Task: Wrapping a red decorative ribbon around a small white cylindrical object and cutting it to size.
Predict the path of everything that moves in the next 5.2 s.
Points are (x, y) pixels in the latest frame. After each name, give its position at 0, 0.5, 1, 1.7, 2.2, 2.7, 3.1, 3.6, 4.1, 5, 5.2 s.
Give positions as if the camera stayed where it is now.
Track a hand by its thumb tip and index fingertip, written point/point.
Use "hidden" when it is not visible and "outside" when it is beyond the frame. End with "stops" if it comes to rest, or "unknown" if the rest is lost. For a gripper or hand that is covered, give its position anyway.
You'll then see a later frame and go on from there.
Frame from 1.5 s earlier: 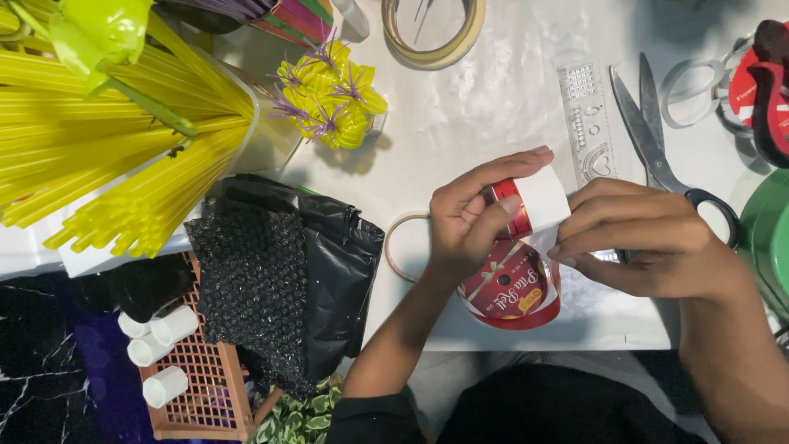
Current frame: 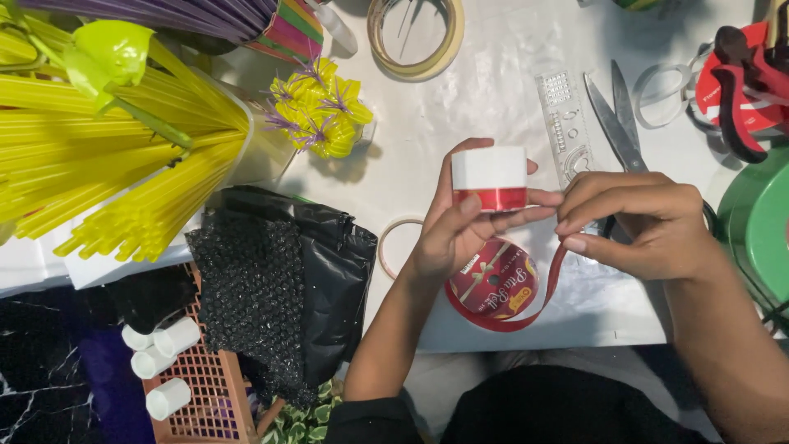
small white cylindrical container: (489, 179) (491, 183) (492, 184) (484, 167) (564, 180) (541, 178) (518, 163) (530, 171) (535, 169) (536, 169) (546, 185)
left hand: (480, 200)/(493, 145) (472, 179)/(458, 177) (443, 155)/(522, 183) (442, 159)/(499, 154) (499, 197)/(505, 171) (533, 211)/(505, 155) (523, 194)/(481, 159) (504, 185)/(502, 159) (517, 194)/(503, 172) (517, 200)/(498, 169) (510, 209)/(492, 139)
right hand: (565, 244)/(560, 230) (566, 240)/(562, 226) (563, 238)/(563, 222) (560, 187)/(570, 133) (579, 201)/(576, 136) (571, 188)/(563, 127) (559, 189)/(540, 133) (562, 181)/(575, 149) (560, 183)/(581, 167) (545, 207)/(569, 141) (555, 214)/(563, 142)

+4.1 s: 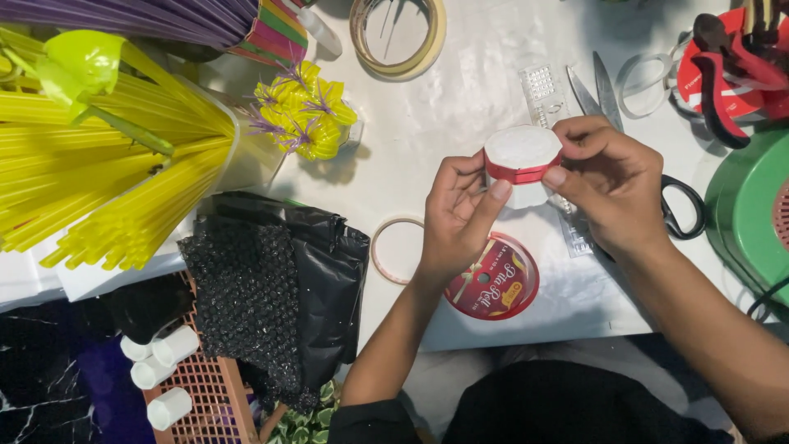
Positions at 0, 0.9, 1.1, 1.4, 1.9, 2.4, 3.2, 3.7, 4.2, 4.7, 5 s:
small white cylindrical container: (523, 164) (522, 164) (532, 179) (529, 193) (471, 161) (483, 163) (505, 177) stops
left hand: (505, 189)/(491, 168) (505, 196)/(486, 165) (497, 205)/(478, 136) (516, 222)/(510, 152) (466, 186)/(440, 134) (484, 192)/(454, 138) (508, 207)/(490, 145) stops
right hand: (548, 176)/(567, 160) (533, 201)/(554, 135) (543, 207)/(548, 136) (541, 222)/(553, 135) (556, 285)/(534, 238) (538, 241)/(533, 233) (547, 210)/(566, 208) (532, 200)/(551, 203) (530, 200)/(546, 204) stops

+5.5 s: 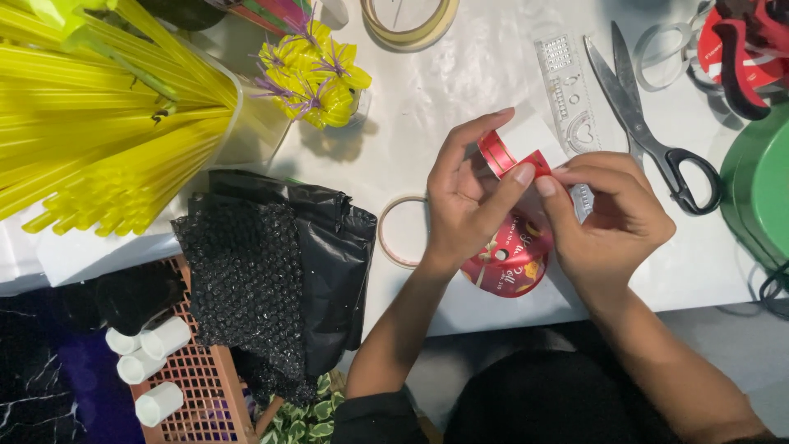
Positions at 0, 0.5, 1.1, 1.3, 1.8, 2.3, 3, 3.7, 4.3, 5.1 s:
left hand: (526, 171)/(508, 119) (530, 173)/(507, 117) (530, 173)/(507, 116) (528, 173)/(506, 115) (531, 178)/(509, 117) (527, 178)/(505, 119) (517, 187)/(506, 123) (535, 177)/(504, 127) (533, 177)/(499, 129) (516, 170)/(500, 124)
right hand: (543, 173)/(556, 174) (570, 158)/(584, 162) (559, 160)/(576, 163) (559, 161)/(576, 160) (561, 162)/(578, 162) (559, 163)/(573, 163) (553, 170)/(570, 167) (542, 175)/(559, 172) (542, 176)/(557, 172) (545, 165)/(556, 161)

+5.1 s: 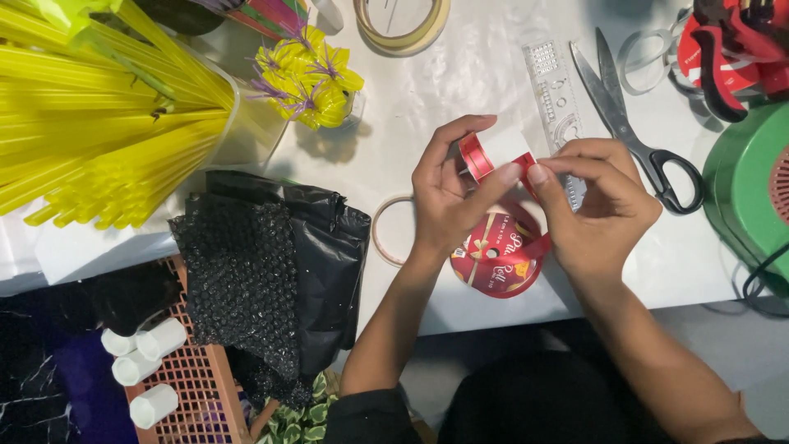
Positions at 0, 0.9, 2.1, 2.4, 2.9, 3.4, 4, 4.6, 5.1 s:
left hand: (504, 169)/(489, 125) (463, 169)/(490, 121) (512, 168)/(486, 125) (518, 175)/(488, 124) (519, 178)/(487, 125) (517, 178)/(489, 128) (516, 176)/(488, 128) (507, 161)/(474, 121) (505, 165)/(470, 124)
right hand: (533, 164)/(543, 161) (538, 161)/(543, 159) (529, 167)/(537, 162) (533, 167)/(542, 159) (534, 169)/(542, 158) (536, 171)/(542, 166) (535, 167)/(542, 162) (522, 155)/(528, 152) (520, 159)/(537, 143)

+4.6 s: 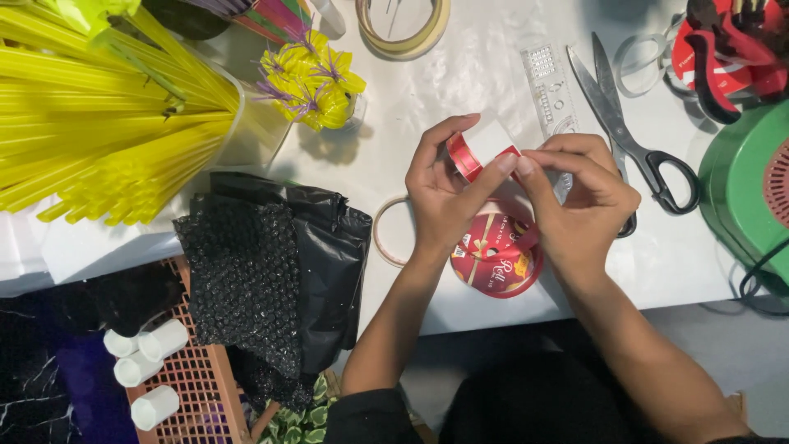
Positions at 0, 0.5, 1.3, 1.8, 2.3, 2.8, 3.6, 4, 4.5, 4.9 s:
small white cylindrical container: (483, 149) (483, 152) (496, 156) (504, 152) (487, 163) (502, 197) (501, 189) (498, 188) (515, 194) (514, 193)
left hand: (506, 162)/(473, 123) (504, 166)/(470, 126) (514, 176)/(481, 132) (510, 176)/(480, 116) (503, 169)/(487, 133) (508, 196)/(502, 163) (506, 179)/(505, 157) (503, 178)/(498, 141) (509, 194)/(515, 151) (509, 194)/(511, 149)
right hand: (520, 156)/(527, 153) (519, 160)/(535, 144) (526, 173)/(547, 102) (543, 156)/(555, 100) (518, 171)/(534, 113) (523, 191)/(511, 129) (534, 191)/(547, 171) (541, 182)/(547, 175) (556, 191)/(570, 186) (558, 184)/(570, 180)

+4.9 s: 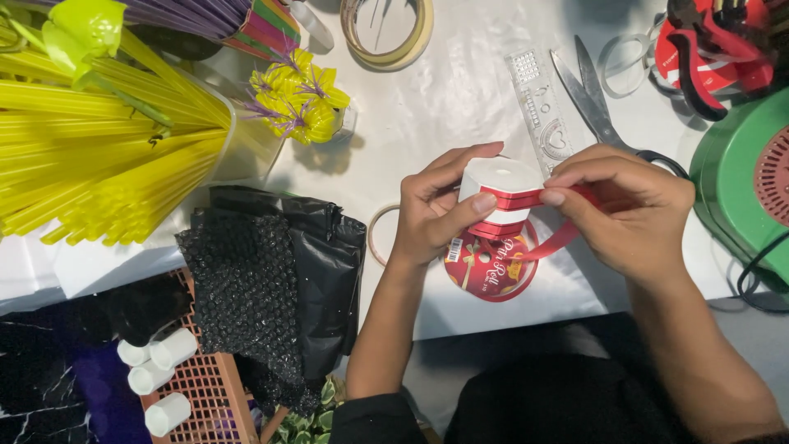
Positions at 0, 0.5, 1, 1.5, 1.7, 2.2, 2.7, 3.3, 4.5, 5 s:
small white cylindrical container: (499, 197) (500, 195) (502, 196) (508, 206) (512, 217) (530, 280) (551, 310) (570, 333) (502, 152) (486, 151)
spool of red ribbon: (489, 258) (489, 258) (488, 257) (488, 258) (491, 265) (500, 247) (511, 227) (493, 247) (486, 244) (486, 242)
left hand: (493, 198)/(495, 154) (491, 193)/(494, 150) (493, 195)/(495, 151) (487, 209)/(515, 167) (486, 219)/(522, 163) (492, 288)/(543, 207) (515, 279)/(541, 180) (530, 328)/(518, 308) (525, 176)/(482, 120) (505, 181)/(473, 129)
right hand: (542, 187)/(554, 182) (551, 181)/(560, 178) (546, 181)/(557, 177) (551, 207)/(562, 187) (558, 222)/(563, 196) (562, 286)/(546, 212) (586, 362)/(528, 264) (615, 391)/(547, 281) (511, 189)/(518, 117) (526, 154)/(547, 134)

